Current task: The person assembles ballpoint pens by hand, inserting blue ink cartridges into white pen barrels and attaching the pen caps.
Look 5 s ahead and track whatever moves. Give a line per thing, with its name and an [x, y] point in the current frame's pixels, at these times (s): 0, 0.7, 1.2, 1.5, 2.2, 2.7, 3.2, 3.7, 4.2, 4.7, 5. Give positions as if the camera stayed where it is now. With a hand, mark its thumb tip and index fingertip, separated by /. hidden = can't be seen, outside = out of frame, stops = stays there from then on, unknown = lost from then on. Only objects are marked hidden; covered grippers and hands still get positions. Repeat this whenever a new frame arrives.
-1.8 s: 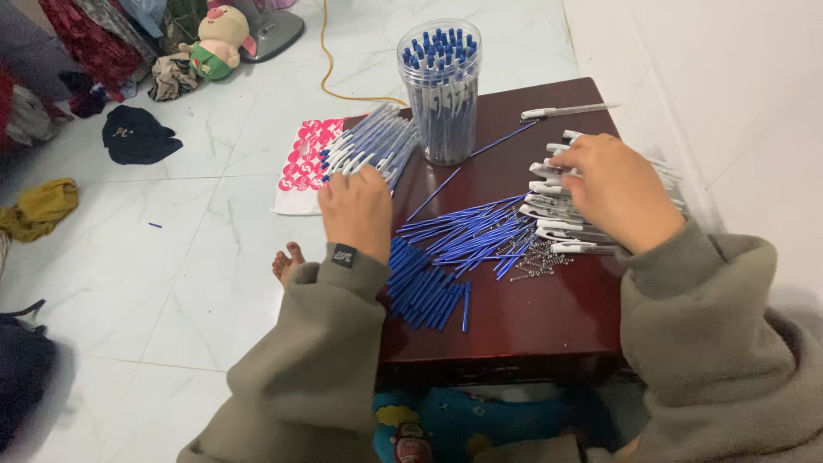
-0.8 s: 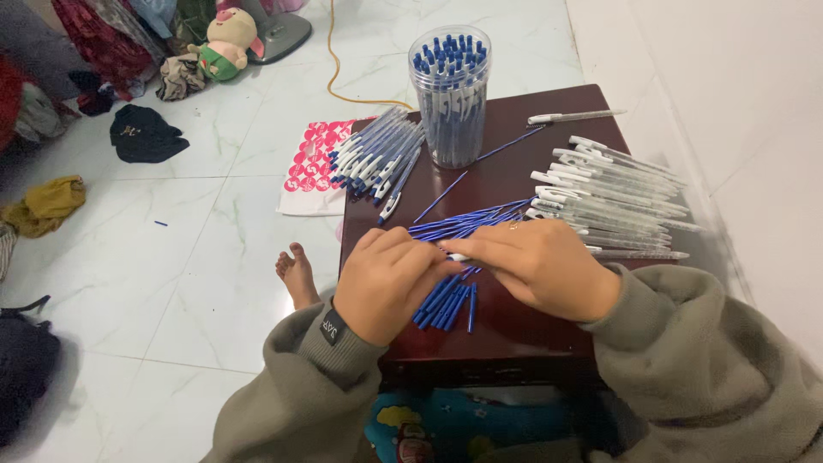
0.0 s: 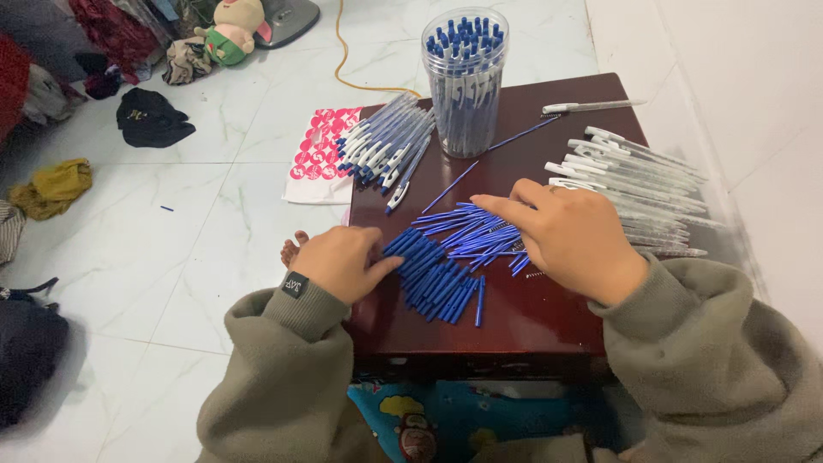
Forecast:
white and clear pen: [520, 236] [558, 227] [581, 163] [579, 163] [581, 169] hidden hidden hidden hidden hidden hidden
white and clear pen: [409, 176] [409, 176] [409, 176] [409, 176] [405, 174] [489, 265] [463, 266] [516, 198] [512, 214] [567, 236] [577, 225]
left hand: [398, 261]/[372, 255] [423, 217]/[412, 216] [405, 205]/[400, 191] [405, 208]/[396, 197] [384, 204]/[368, 206] [470, 265]/[470, 251] [466, 275]/[435, 271] [382, 246]/[372, 258] [453, 246]/[440, 221] [431, 221]/[412, 214] [399, 204]/[401, 186]
right hand: [524, 221]/[480, 207] [560, 229]/[537, 225] [617, 196]/[579, 176] [588, 181]/[586, 172] [578, 181]/[580, 165] [476, 274]/[453, 231] [472, 269]/[455, 251] [528, 212]/[484, 203] [513, 227]/[478, 224] [571, 245]/[552, 228] [590, 228]/[573, 216]

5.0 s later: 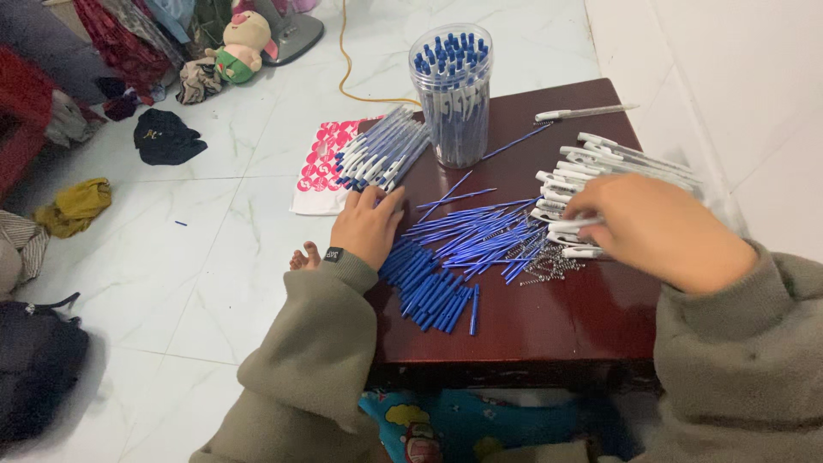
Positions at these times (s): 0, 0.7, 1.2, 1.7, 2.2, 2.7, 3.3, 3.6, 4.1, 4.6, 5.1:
white and clear pen: hidden [393, 164] [392, 197] [458, 274] [467, 261] hidden hidden hidden [548, 229] [579, 151] [579, 149]
left hand: [399, 211]/[401, 193] [393, 201]/[378, 205] [364, 228]/[357, 233] [462, 285]/[428, 286] [453, 264]/[448, 263] [425, 256]/[416, 255] [384, 270]/[377, 259] [459, 235]/[448, 235] [415, 214]/[415, 216] [392, 208]/[414, 186] [397, 205]/[388, 209]
right hand: [586, 228]/[570, 217] [567, 194]/[570, 180] [498, 215]/[499, 162] [471, 278]/[458, 267] [475, 267]/[459, 255] [494, 250]/[453, 245] [522, 227]/[479, 210] [501, 240]/[467, 237] [563, 229]/[526, 227] [600, 185]/[565, 166] [591, 175]/[573, 165]

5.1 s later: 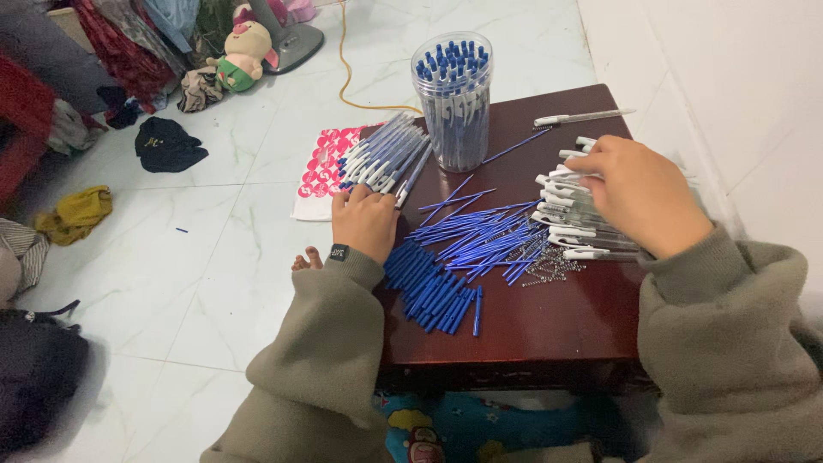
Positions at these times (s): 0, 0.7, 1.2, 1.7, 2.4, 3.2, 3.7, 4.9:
white and clear pen: [414, 174] [392, 181] [459, 256] hidden hidden [611, 218] [590, 143] hidden
left hand: [395, 211]/[386, 215] [351, 217]/[354, 221] [437, 252]/[437, 254] [417, 274]/[412, 280] [392, 277]/[368, 277] [421, 238]/[403, 243] [384, 202]/[383, 182] [362, 185]/[356, 202]
right hand: [586, 179]/[568, 170] [570, 169]/[571, 149] [475, 258]/[458, 245] [491, 262]/[458, 261] [515, 233]/[484, 225] [579, 236]/[543, 229] [602, 178]/[575, 152] [544, 177]/[539, 156]

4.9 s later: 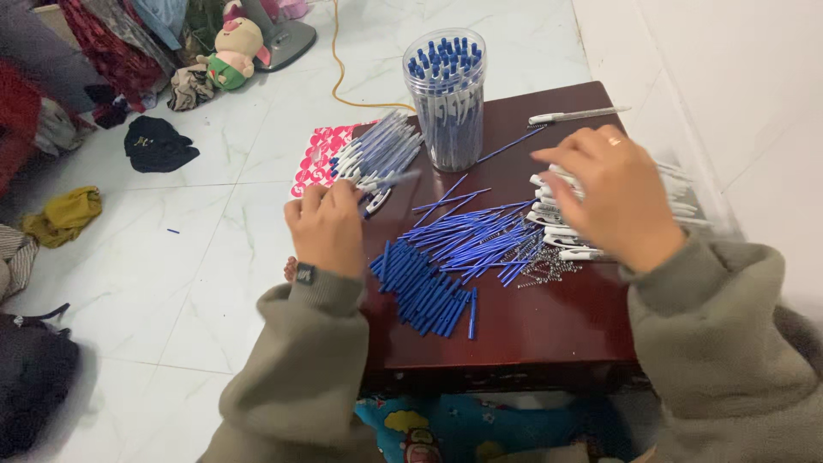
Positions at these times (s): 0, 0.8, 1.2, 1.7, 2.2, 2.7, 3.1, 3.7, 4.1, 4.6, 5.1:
white and clear pen: [386, 181] [452, 276] [498, 217] [523, 219] [547, 220] [565, 215] [572, 170] [573, 169] hidden hidden hidden
white and clear pen: [381, 198] [381, 198] [381, 198] [381, 198] [381, 198] [381, 198] [381, 198] [390, 182] [433, 174] [463, 264] [477, 243]
left hand: [356, 187]/[351, 204] [452, 282]/[429, 277] [390, 255]/[376, 258] [416, 260]/[385, 244] [420, 226]/[402, 230] [383, 211]/[367, 201] [377, 213]/[361, 208] [364, 207]/[345, 213] [378, 221]/[384, 208] [449, 267]/[442, 262] [414, 256]/[412, 269]
right hand: [543, 178]/[537, 157] [479, 276]/[449, 264] [515, 224]/[460, 222] [515, 234]/[466, 218] [547, 221]/[520, 214] [579, 220]/[563, 210] [581, 180]/[569, 167] [567, 175]/[562, 160] [491, 230]/[491, 168] [478, 269]/[467, 254] [496, 252]/[447, 247]

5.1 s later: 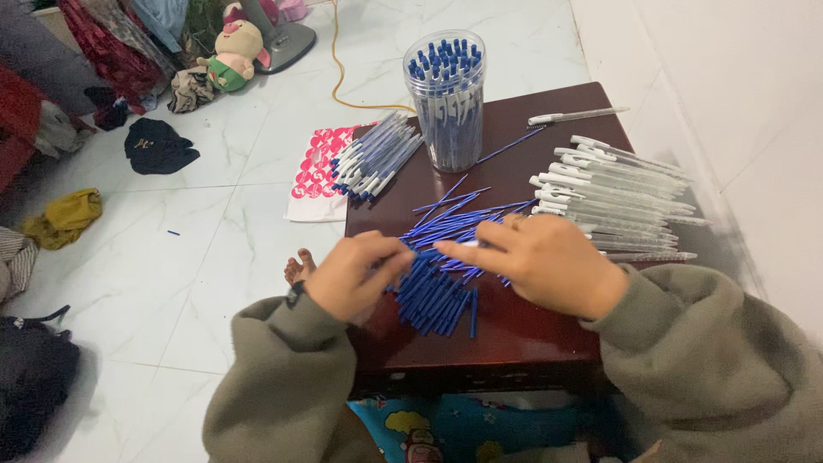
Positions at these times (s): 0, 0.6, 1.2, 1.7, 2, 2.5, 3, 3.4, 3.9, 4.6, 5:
white and clear pen: [473, 243] [520, 238] [554, 234] [577, 208] [572, 232] [569, 234] hidden hidden hidden hidden hidden
white and clear pen: hidden hidden hidden hidden hidden hidden [387, 167] [452, 222] [473, 259] [513, 211] [536, 221]
left hand: [413, 257]/[411, 270] [398, 267]/[377, 251] [424, 231]/[405, 233] [382, 209]/[368, 197] [375, 215]/[358, 204] [382, 201]/[361, 205] [375, 194]/[359, 200] [440, 258]/[408, 285] [441, 277]/[412, 288] [422, 276]/[380, 266] [428, 243]/[407, 252]
right hand: [494, 252]/[446, 248] [518, 228]/[468, 215] [573, 226]/[526, 225] [592, 220]/[569, 209] [597, 232]/[584, 235] [589, 241]/[585, 227] [534, 215]/[552, 210] [468, 277]/[447, 219] [494, 263]/[447, 262] [519, 232]/[478, 222] [539, 231]/[505, 225]

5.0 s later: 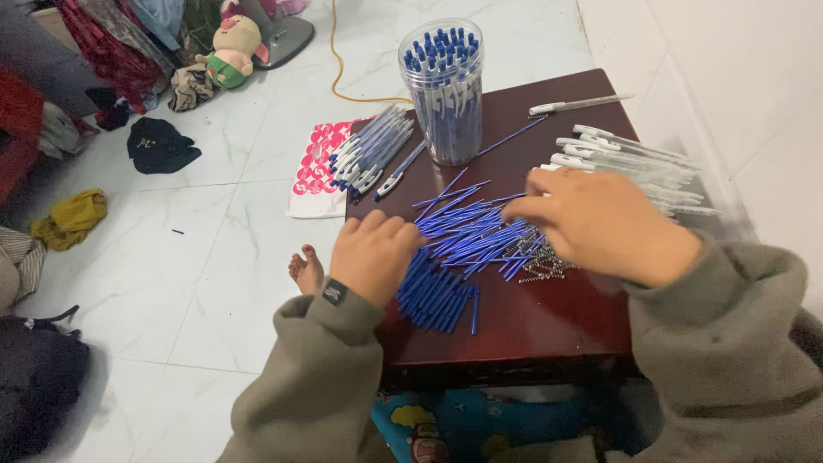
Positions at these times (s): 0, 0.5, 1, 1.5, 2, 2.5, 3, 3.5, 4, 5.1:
white and clear pen: [537, 212] [565, 224] [563, 212] [555, 197] hidden hidden hidden hidden hidden hidden
white and clear pen: [400, 170] [400, 170] [400, 170] [394, 175] [389, 188] [450, 255] [475, 230] [495, 211] [543, 218] [548, 213]
left hand: [427, 237]/[406, 248] [397, 212]/[391, 194] [389, 207]/[383, 196] [353, 222]/[362, 217] [343, 219]/[360, 207] [447, 256]/[431, 261] [393, 269]/[378, 270] [414, 274]/[383, 256] [425, 219]/[408, 233] [365, 192]/[346, 164]
right hand: [540, 224]/[506, 217] [572, 230]/[565, 224] [573, 217]/[574, 213] [547, 207]/[558, 193] [464, 245]/[456, 191] [472, 258]/[459, 244] [513, 220]/[482, 216] [497, 229]/[470, 222] [537, 224]/[519, 219] [546, 218]/[549, 208]

